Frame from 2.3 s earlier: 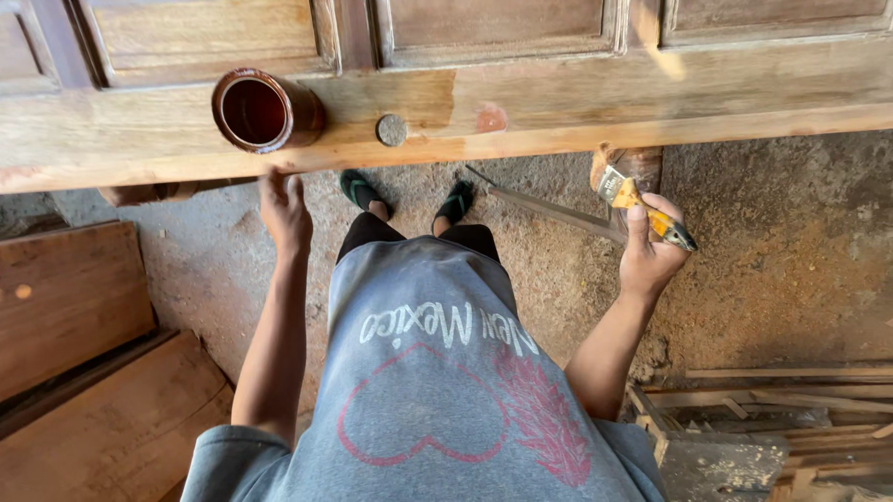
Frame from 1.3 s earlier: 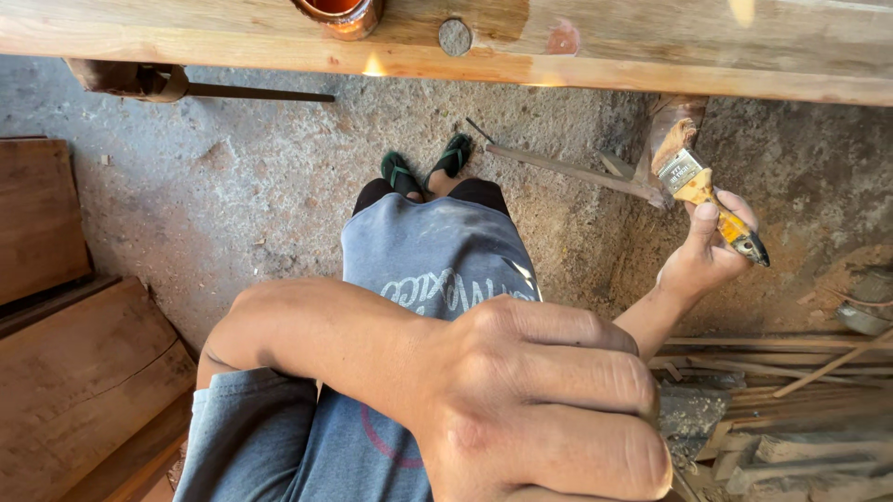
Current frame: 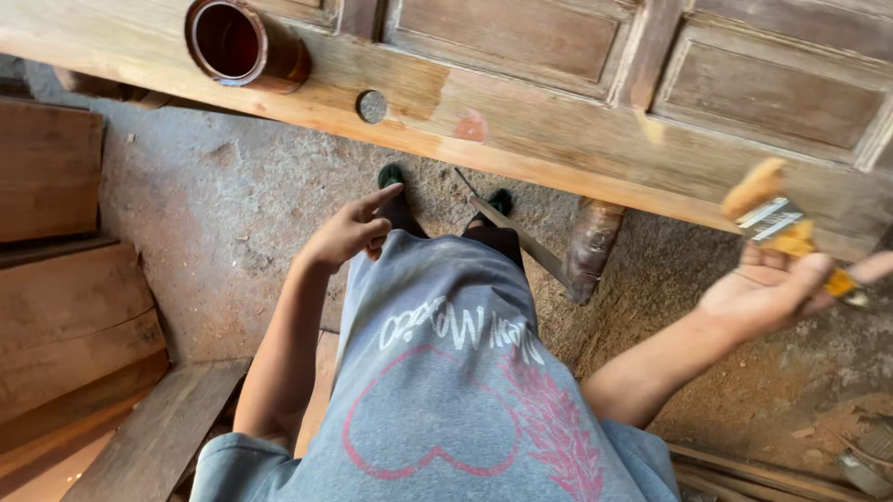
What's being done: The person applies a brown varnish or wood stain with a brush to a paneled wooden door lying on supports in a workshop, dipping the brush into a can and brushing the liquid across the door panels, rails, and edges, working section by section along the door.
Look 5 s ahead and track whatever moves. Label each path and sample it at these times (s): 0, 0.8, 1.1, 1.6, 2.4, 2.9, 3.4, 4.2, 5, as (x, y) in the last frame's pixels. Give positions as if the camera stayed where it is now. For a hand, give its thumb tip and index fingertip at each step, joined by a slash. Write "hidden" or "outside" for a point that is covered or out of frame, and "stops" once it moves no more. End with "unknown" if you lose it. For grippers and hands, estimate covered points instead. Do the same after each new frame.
open can of brown varnish: (244, 46) (244, 48) (253, 50) (237, 43) (227, 43) (223, 41) (274, 41) (279, 47) (267, 56)
yellow-handled paintbrush: (787, 234) (629, 189) (463, 121) (236, 34) (255, 29) (277, 25) (398, 84) (652, 189) (476, 116)
left hand: (383, 224)/(393, 185) (313, 108)/(247, 70) (319, 103)/(251, 56) (328, 91)/(238, 38) (324, 89)/(234, 35) (325, 87)/(228, 32) (346, 93)/(268, 31) (318, 94)/(237, 45) (320, 97)/(248, 51)
right hand: (812, 259)/(874, 258) (649, 195)/(660, 183) (473, 128)/(489, 115) (242, 37)/(242, 16) (253, 37)/(249, 15) (277, 25)/(287, 11) (420, 87)/(425, 76) (643, 187)/(650, 181) (475, 123)/(482, 114)

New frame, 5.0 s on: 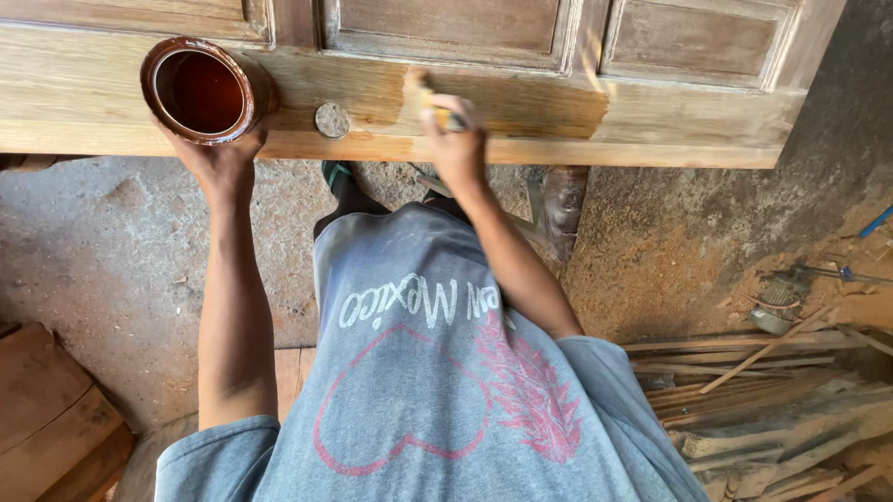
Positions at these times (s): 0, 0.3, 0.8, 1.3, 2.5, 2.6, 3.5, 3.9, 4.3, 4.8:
open can of brown varnish: (207, 92) (210, 91) (196, 91) (180, 89) (199, 100) (194, 100) (200, 97) (199, 95) (195, 94) (214, 102)
yellow-handled paintbrush: (438, 107) (504, 100) (573, 106) (627, 107) (549, 188) (591, 183) (534, 161) (653, 137) (555, 172) (439, 176)
left hand: (264, 120)/(165, 83) (265, 121)/(165, 88) (254, 124)/(174, 86) (243, 129)/(152, 80) (238, 131)/(142, 88) (238, 128)/(142, 84) (246, 130)/(152, 81) (246, 134)/(149, 83) (255, 129)/(172, 89) (270, 132)/(172, 96)
right hand: (438, 115)/(444, 104) (482, 93)/(489, 89) (565, 107)/(570, 102) (621, 108)/(625, 101) (555, 193)/(565, 184) (574, 186)/(582, 179) (550, 164)/(557, 153) (652, 137)/(656, 131) (543, 174)/(550, 168) (438, 179)/(443, 169)

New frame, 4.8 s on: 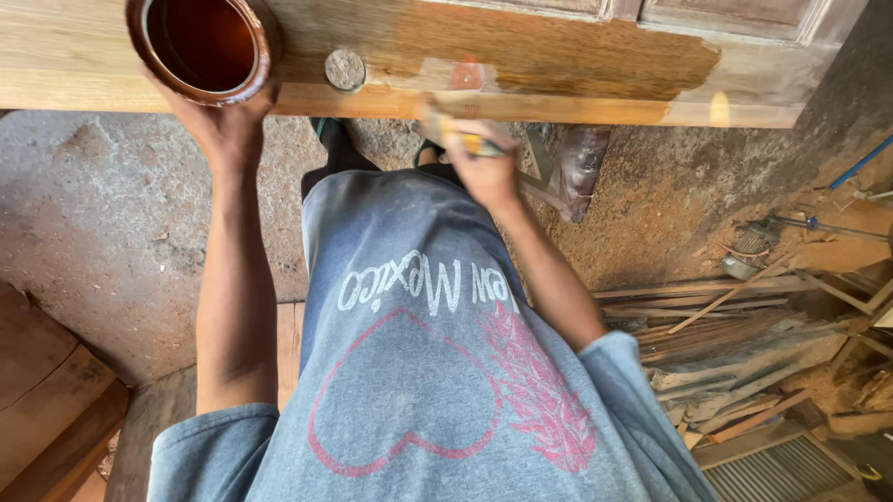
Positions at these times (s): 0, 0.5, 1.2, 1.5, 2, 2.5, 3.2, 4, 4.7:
open can of brown varnish: (205, 45) (219, 46) (233, 43) (200, 40) (130, 87) (241, 88) (416, 220) (477, 284) (628, 222)
yellow-handled paintbrush: (459, 134) (458, 101) (446, 107) (509, 73) (387, 22) (562, 112) (656, 129) (668, 222) (771, 206)
left hand: (272, 82)/(154, 36) (283, 76)/(169, 35) (293, 70)/(165, 26) (270, 74)/(134, 23) (215, 117)/(93, 67) (304, 124)/(202, 67) (453, 233)/(381, 206) (504, 289)/(466, 270) (645, 237)/(612, 209)
right hand: (458, 137)/(464, 126) (462, 112)/(469, 97) (452, 114)/(453, 95) (490, 77)/(497, 63) (379, 28)/(384, 15) (569, 121)/(579, 111) (654, 129)/(660, 121) (673, 225)/(676, 216) (784, 210)/(778, 200)

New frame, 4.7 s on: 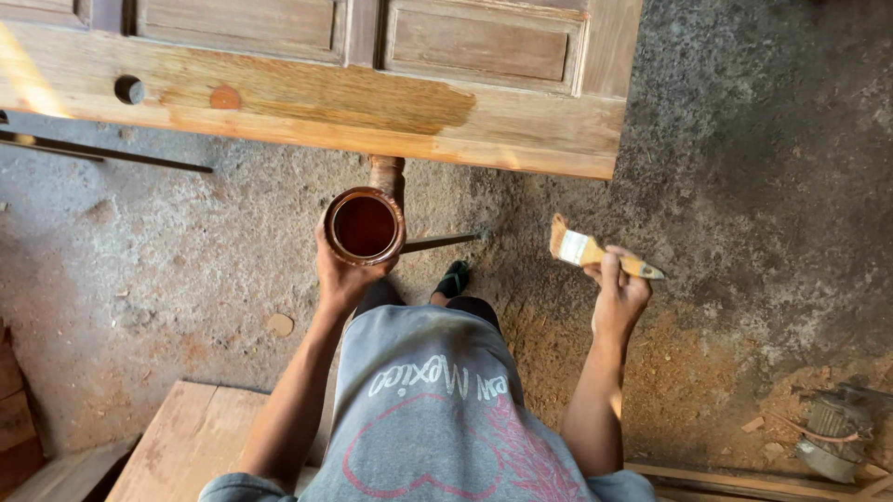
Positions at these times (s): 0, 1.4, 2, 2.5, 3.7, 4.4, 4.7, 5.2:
open can of brown varnish: (364, 227) (482, 172) (481, 166) (415, 139) (338, 188) (348, 181) (357, 173) (361, 163)
yellow-handled paintbrush: (597, 254) (502, 140) (512, 136) (536, 142) (470, 122) (469, 122) (595, 131) (609, 136)
left hand: (397, 252)/(337, 207) (477, 207)/(447, 135) (475, 206)/(445, 131) (444, 165)/(379, 112) (379, 211)/(302, 173) (390, 206)/(318, 168) (397, 204)/(327, 162) (405, 194)/(333, 157)
right hand: (609, 257)/(608, 249) (489, 140)/(499, 136) (507, 130)/(514, 127) (552, 136)/(550, 133) (464, 123)/(469, 117) (477, 126)/(480, 123) (585, 127)/(585, 125) (607, 137)/(608, 133)

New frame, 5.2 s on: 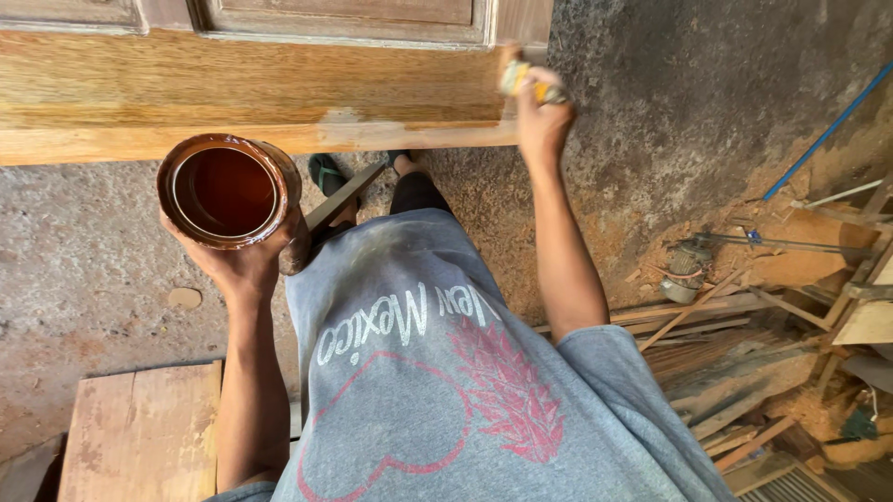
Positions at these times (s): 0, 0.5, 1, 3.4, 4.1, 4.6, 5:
open can of brown varnish: (227, 191) (246, 188) (244, 193) (259, 242) (270, 225) (267, 210) (261, 202)
yellow-handled paintbrush: (527, 84) (536, 79) (548, 13) outside outside (567, 35) (551, 128)
left hand: (300, 219)/(183, 191) (310, 200)/(200, 186) (320, 214)/(204, 206) (337, 231)/(245, 244) (345, 228)/(260, 231) (339, 217)/(262, 208) (332, 222)/(236, 209)
right hand: (526, 85)/(527, 79) (541, 82)/(538, 74) (543, 14)/(542, 5) outside outside (562, 47)/(556, 37) (553, 141)/(547, 132)

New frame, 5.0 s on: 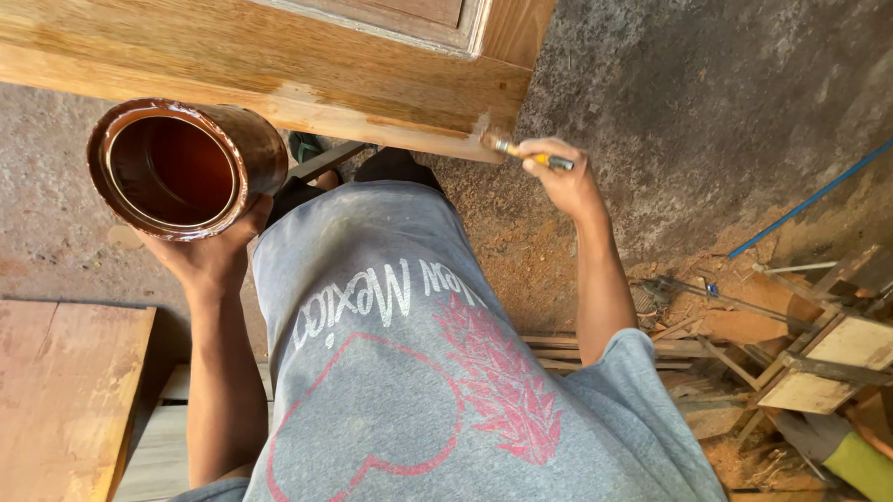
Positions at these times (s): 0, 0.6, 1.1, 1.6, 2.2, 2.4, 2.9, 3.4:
open can of brown varnish: (184, 167) (143, 158) (125, 193) (107, 209) (109, 215) (114, 218) (107, 229) (120, 224)
yellow-handled paintbrush: (525, 152) (530, 190) (508, 175) (524, 137) (380, 133) (408, 141) (289, 104) (366, 87)
left hand: (263, 204)/(154, 169) (221, 214)/(98, 155) (196, 250)/(73, 186) (187, 261)/(61, 207) (181, 274)/(56, 220) (195, 263)/(51, 229) (193, 251)/(66, 230) (204, 247)/(71, 228)
right hand: (524, 165)/(520, 155) (524, 194)/(529, 184) (499, 168)/(499, 161) (517, 137)/(519, 128) (370, 140)/(372, 132) (394, 138)/(394, 130) (281, 114)/(277, 105) (342, 80)/(349, 86)

